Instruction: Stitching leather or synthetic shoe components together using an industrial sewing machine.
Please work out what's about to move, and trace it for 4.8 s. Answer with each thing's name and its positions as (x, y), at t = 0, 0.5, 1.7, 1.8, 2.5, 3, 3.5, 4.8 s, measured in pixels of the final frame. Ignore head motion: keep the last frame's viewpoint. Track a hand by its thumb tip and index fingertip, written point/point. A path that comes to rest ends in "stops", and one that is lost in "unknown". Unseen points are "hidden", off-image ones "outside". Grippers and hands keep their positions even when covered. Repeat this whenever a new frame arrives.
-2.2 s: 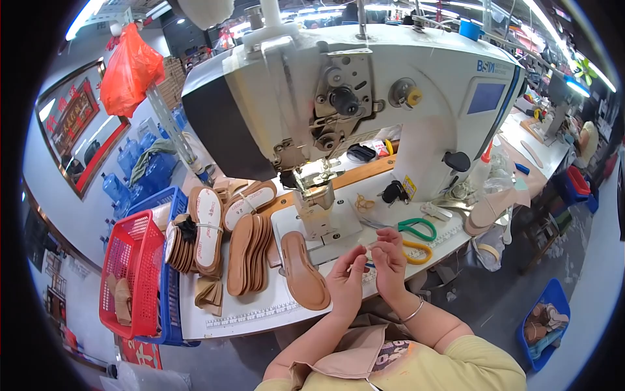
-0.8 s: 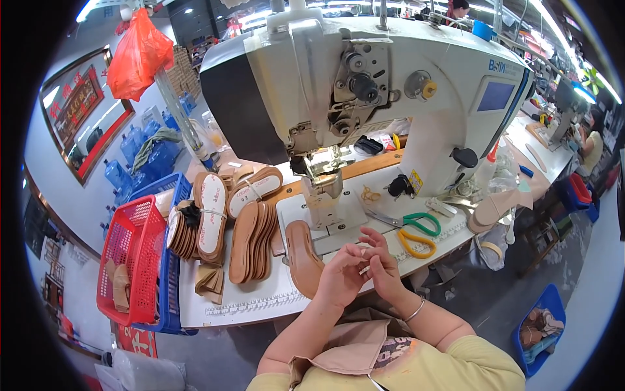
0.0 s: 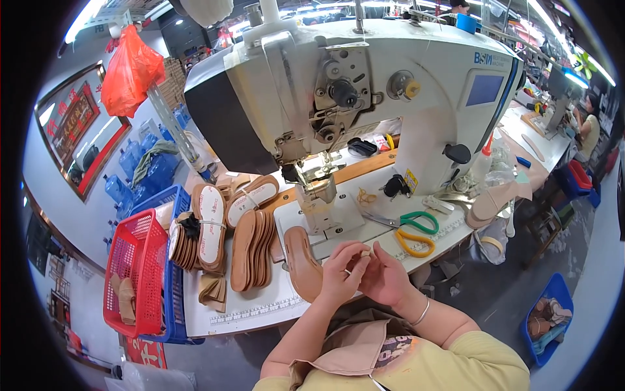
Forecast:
tan leather insole: (242, 249) (242, 249) (253, 233) (254, 232) (295, 277) (279, 267) (292, 229) (305, 208)
tan leather insole: hidden hidden hidden hidden hidden (398, 241) (377, 248) (377, 248)
small metal thread snips: hidden hidden (364, 260) (362, 257) (333, 242) (410, 180) (317, 185) (340, 195)
left hand: (363, 257)/(364, 248) (367, 258)/(368, 247) (262, 249)/(239, 232) (263, 249)/(238, 232) (297, 300)/(277, 265) (286, 268)/(275, 253) (285, 232)/(279, 216) (289, 197)/(302, 188)
right hand: (379, 243)/(358, 251) (373, 257)/(368, 245) (377, 264)/(374, 256) (378, 264)/(373, 256) (311, 248)/(298, 241) (403, 198)/(398, 200) (333, 187)/(329, 176) (329, 196)/(319, 186)

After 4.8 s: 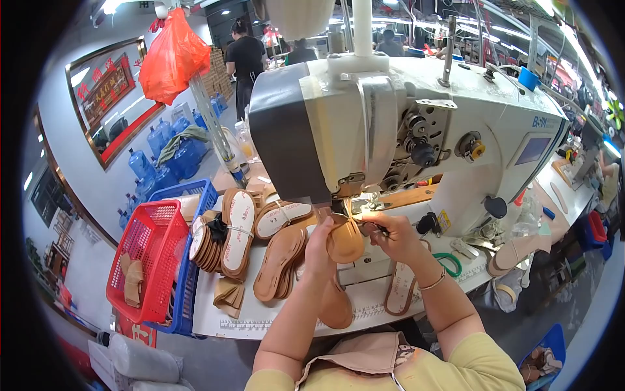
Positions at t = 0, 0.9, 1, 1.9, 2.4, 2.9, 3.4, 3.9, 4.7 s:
tan leather insole: (344, 238) (334, 219) (331, 218) (330, 265) (331, 246) (329, 229) (328, 219) (298, 251) (349, 243)
left hand: (327, 222)/(340, 213) (317, 193)/(337, 187) (313, 194)/(331, 185) (334, 256)/(315, 234) (315, 225)/(334, 209) (319, 208)/(337, 201) (310, 204)/(316, 198) (327, 237)/(291, 222) (359, 262)/(338, 235)

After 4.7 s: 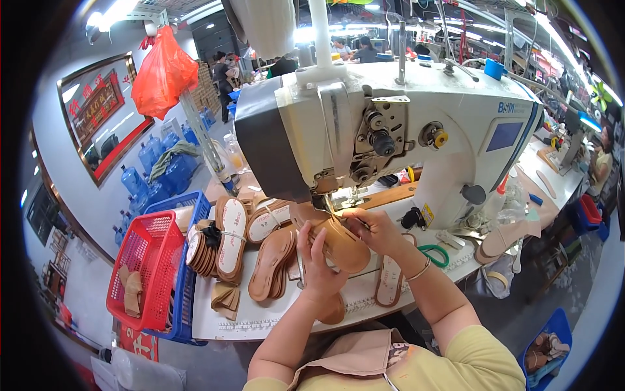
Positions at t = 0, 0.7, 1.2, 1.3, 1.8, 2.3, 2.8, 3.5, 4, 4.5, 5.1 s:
tan leather insole: (335, 239) (324, 231) (302, 252) (304, 262) (307, 274) (316, 274) (320, 285) stops
tan leather insole: (392, 276) (392, 276) (392, 276) (392, 276) (392, 276) (394, 269) (342, 281) (320, 232) (318, 234) (315, 229) (314, 218)
small metal thread snips: (360, 224) (385, 229) (357, 255) (341, 261) (347, 255) (407, 229) (403, 300) (391, 231) (363, 233) (356, 229) (354, 228)
left hand: (347, 257)/(323, 231) (320, 233)/(302, 210) (294, 243)/(297, 231) (293, 258)/(293, 243) (303, 273)/(297, 256) (343, 291)/(335, 270) (336, 286)/(345, 270) (310, 211)/(315, 203) (308, 217)/(322, 215) (306, 209)/(325, 206) (293, 199)/(309, 189)
right hand: (351, 220)/(342, 214) (381, 232)/(374, 226) (357, 259)/(360, 250) (345, 266)/(349, 256) (350, 264)/(354, 253) (403, 247)/(410, 226) (385, 292)/(372, 282) (380, 237)/(382, 221) (359, 230)/(352, 217) (352, 231)/(342, 216) (353, 230)/(341, 215)

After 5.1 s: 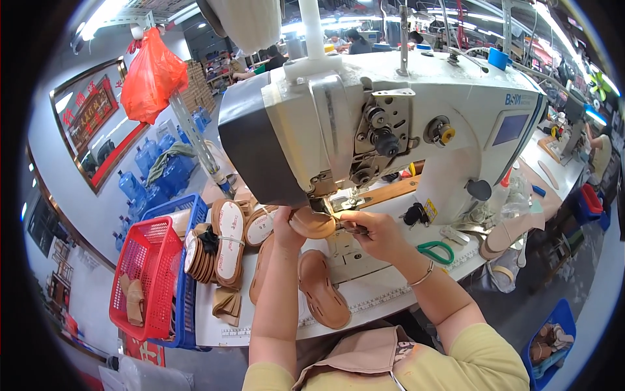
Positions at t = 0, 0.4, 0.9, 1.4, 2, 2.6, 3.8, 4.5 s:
tan leather insole: (312, 223) (306, 220) (293, 254) (322, 241) (320, 224) (279, 241) (324, 241) (321, 235)
small metal thread snips: (355, 229) (353, 228) (356, 227) (359, 226) (357, 226) (354, 226) (361, 223) (365, 242)
left hand: (291, 200)/(306, 188) (284, 209)/(288, 196) (303, 262)/(282, 236) (317, 244)/(324, 230) (307, 201)/(325, 194) (297, 219)/(297, 207) (318, 225)/(312, 214) (301, 215)/(309, 205)
right hand: (354, 231)/(341, 215) (353, 229)/(342, 213) (352, 229)/(340, 214) (357, 228)/(342, 212) (353, 228)/(342, 213) (355, 227)/(342, 212) (359, 228)/(343, 211) (364, 247)/(363, 237)

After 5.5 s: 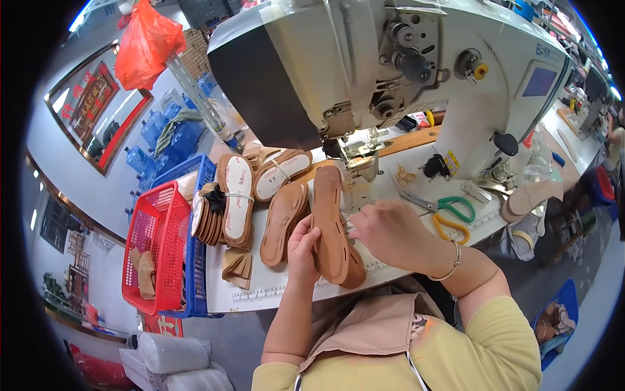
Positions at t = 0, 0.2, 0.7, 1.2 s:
tan leather insole: (330, 225) (326, 229) (327, 233) (329, 244)
small metal thread snips: (351, 226) (349, 225) (349, 228) (385, 208)
tan leather insole: (282, 223) (282, 223) (282, 223) (271, 214)
left hand: (317, 230)/(321, 215) (312, 233)/(314, 218) (315, 237)/(316, 223) (292, 220)/(270, 204)
right hand: (359, 234)/(370, 230) (357, 232)/(365, 228) (354, 235)/(363, 230) (384, 214)/(386, 204)

